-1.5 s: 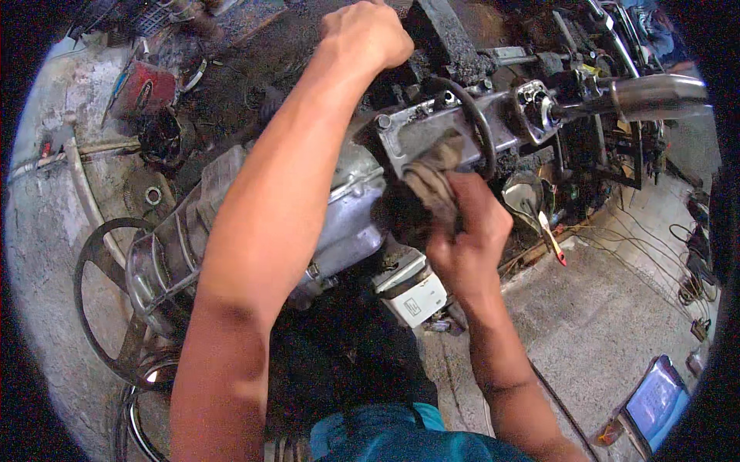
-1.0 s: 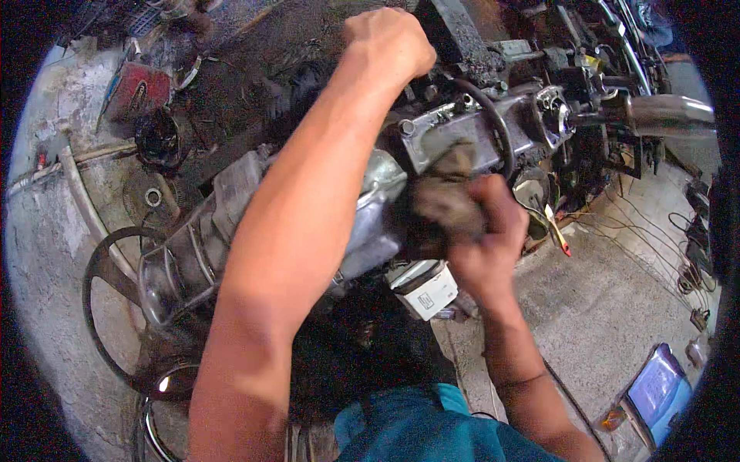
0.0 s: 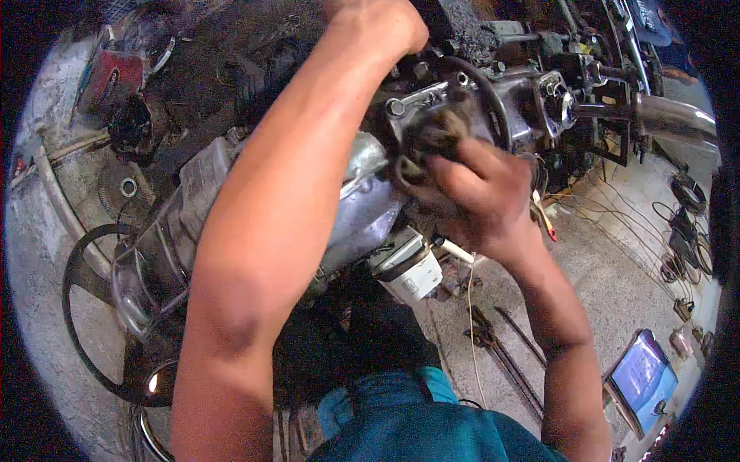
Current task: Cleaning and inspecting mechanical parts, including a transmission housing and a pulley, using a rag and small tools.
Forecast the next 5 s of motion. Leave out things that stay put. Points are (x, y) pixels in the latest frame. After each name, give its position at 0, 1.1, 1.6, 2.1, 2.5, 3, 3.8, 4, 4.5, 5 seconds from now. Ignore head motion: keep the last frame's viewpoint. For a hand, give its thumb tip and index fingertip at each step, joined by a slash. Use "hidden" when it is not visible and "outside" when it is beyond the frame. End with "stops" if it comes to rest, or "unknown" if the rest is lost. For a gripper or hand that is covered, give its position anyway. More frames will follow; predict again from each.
dirty brown rag: (428, 148) (424, 125) (436, 212) (473, 153) (407, 158) (439, 191) (454, 163) (404, 130) (460, 183) (486, 198)
left hand: (396, 36)/(381, 24) (396, 25)/(381, 14) (410, 9)/(373, 8) (415, 10)/outside (416, 13)/(372, 2) (400, 7)/outside (405, 10)/(378, 6) (406, 11)/(382, 7) (398, 15)/(376, 7) (393, 18)/(374, 3)
right hand: (443, 200)/(437, 178) (443, 187)/(441, 159) (437, 223)/(451, 185) (440, 191)/(470, 149) (426, 184)/(448, 147) (433, 212)/(450, 179) (436, 189)/(448, 168) (416, 165)/(425, 146) (454, 212)/(456, 180) (480, 213)/(491, 170)

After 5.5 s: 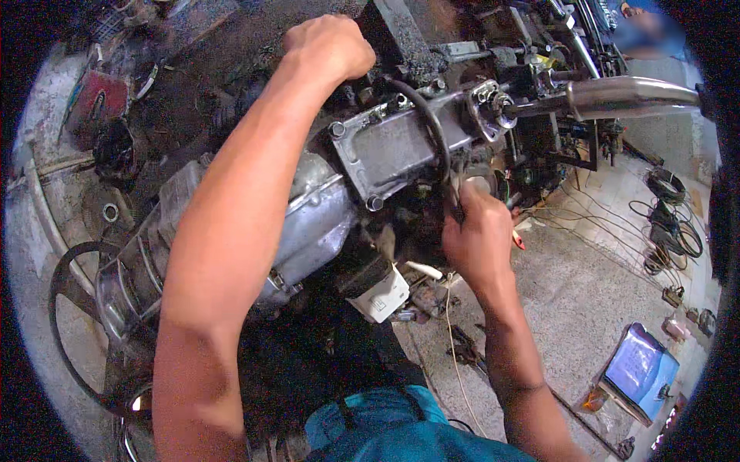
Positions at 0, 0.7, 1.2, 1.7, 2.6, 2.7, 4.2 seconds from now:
dirty brown rag: (453, 199) (451, 159) (408, 175) (485, 248) (449, 248) (451, 240) (438, 191)
left hand: (354, 49)/(336, 38) (380, 46)/(352, 36) (371, 45)/(346, 39) (484, 15)/outside (446, 202)/(436, 194) (440, 190)/(430, 181) (407, 124)/(407, 92)
right hand: (454, 210)/(460, 183) (461, 199)/(470, 144) (425, 224)/(422, 154) (547, 299)/(544, 250) (474, 230)/(501, 203) (476, 216)/(499, 191) (472, 144)/(460, 114)

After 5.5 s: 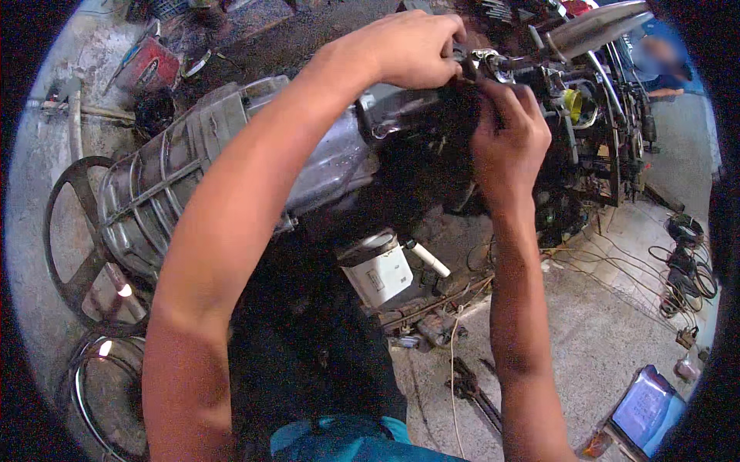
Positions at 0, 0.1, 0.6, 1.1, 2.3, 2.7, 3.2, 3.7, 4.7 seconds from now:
dirty brown rag: (445, 133) (445, 135) (464, 138) (475, 119) (461, 139) (459, 146) stops
left hand: (442, 71)/(457, 54) (448, 66)/(454, 54) (449, 39)/(439, 28) (438, 47)/(450, 40) (405, 71)/(425, 35) (403, 67)/(416, 27) (406, 71)/(422, 22) (408, 73)/(415, 24) (433, 86)/(428, 81)
right hand: (489, 102)/(486, 86) (490, 92)/(485, 75) (509, 109)/(505, 79) (495, 88)/(489, 55) (468, 96)/(461, 62) (461, 107)/(458, 72) (469, 101)/(468, 66) (466, 100)/(456, 71) (462, 99)/(454, 74)

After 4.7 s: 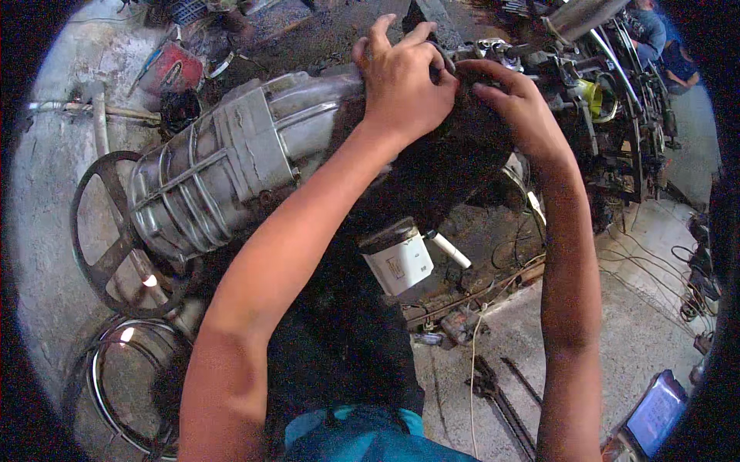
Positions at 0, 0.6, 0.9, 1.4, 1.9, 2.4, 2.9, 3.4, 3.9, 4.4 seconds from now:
dirty brown rag: (468, 133) (451, 136) (454, 140) (444, 138) (434, 142) (472, 133) (456, 130) (455, 139) (464, 152) (616, 215)
left hand: (444, 77)/(439, 72) (427, 77)/(424, 59) (436, 76)/(436, 58) (423, 81)/(422, 56) (414, 55)/(403, 48) (414, 61)/(401, 56) (401, 44)/(391, 36) (392, 46)/(377, 37) (419, 82)/(404, 64) (421, 101)/(419, 60)
right hand: (471, 87)/(463, 64) (475, 85)/(460, 55) (472, 75)/(467, 43) (474, 87)/(469, 62) (461, 107)/(458, 67) (491, 113)/(492, 73) (485, 102)/(472, 70) (478, 107)/(469, 67) (501, 130)/(489, 88) (649, 239)/(652, 222)

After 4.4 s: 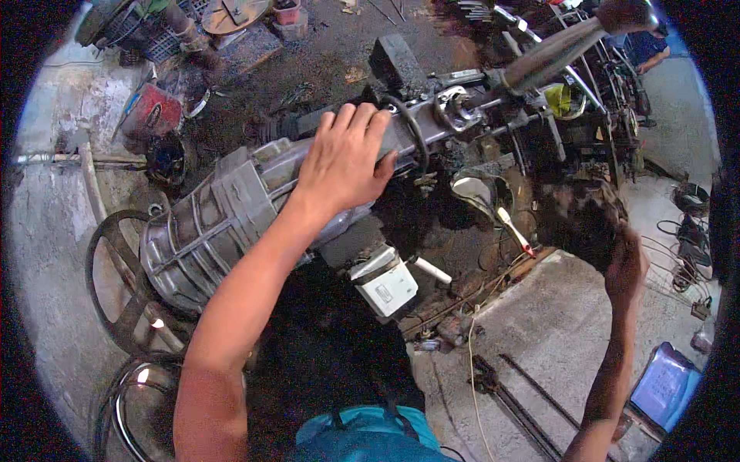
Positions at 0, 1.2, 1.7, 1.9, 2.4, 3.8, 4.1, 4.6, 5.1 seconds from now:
dirty brown rag: (584, 219) (452, 160) (454, 172) (451, 170) (422, 157) (412, 172) (368, 219) (381, 228) (359, 242)
left hand: (393, 152)/(388, 115) (348, 147)/(336, 110) (346, 149)/(338, 114) (344, 147)/(333, 113) (341, 140)/(329, 109) (336, 151)/(328, 120) (331, 146)/(321, 118) (285, 161)/(281, 124) (282, 156)/(279, 121)
right hand: (618, 237)/(620, 221) (371, 135)/(401, 95) (373, 131)/(391, 97) (364, 124)/(376, 95) (407, 195)/(409, 156) (371, 176)/(383, 172) (342, 222)/(351, 214) (344, 186)/(356, 184) (307, 210)/(312, 211)

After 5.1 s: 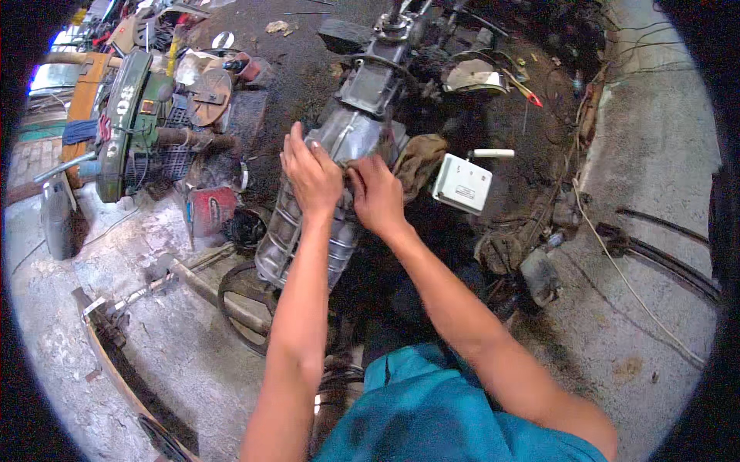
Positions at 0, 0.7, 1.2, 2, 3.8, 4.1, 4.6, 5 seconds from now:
dirty brown rag: (410, 162) (539, 197) (533, 151) (519, 161) (365, 145) (348, 130) stops
thin metal rod tool: (526, 118) (526, 118) (526, 118) (526, 111) (410, 98) (403, 98) (398, 90) (402, 90)
left hand: (315, 141)/(297, 123) (529, 171)/(537, 171) (530, 137)/(529, 140) (516, 152)/(513, 155) (352, 145)/(326, 151) (350, 123)/(326, 128) stops
right hand: (358, 165)/(363, 163) (556, 204)/(556, 192) (541, 152)/(539, 153) (518, 127)/(522, 129) (416, 113)/(411, 110) (413, 123)/(408, 121) stops

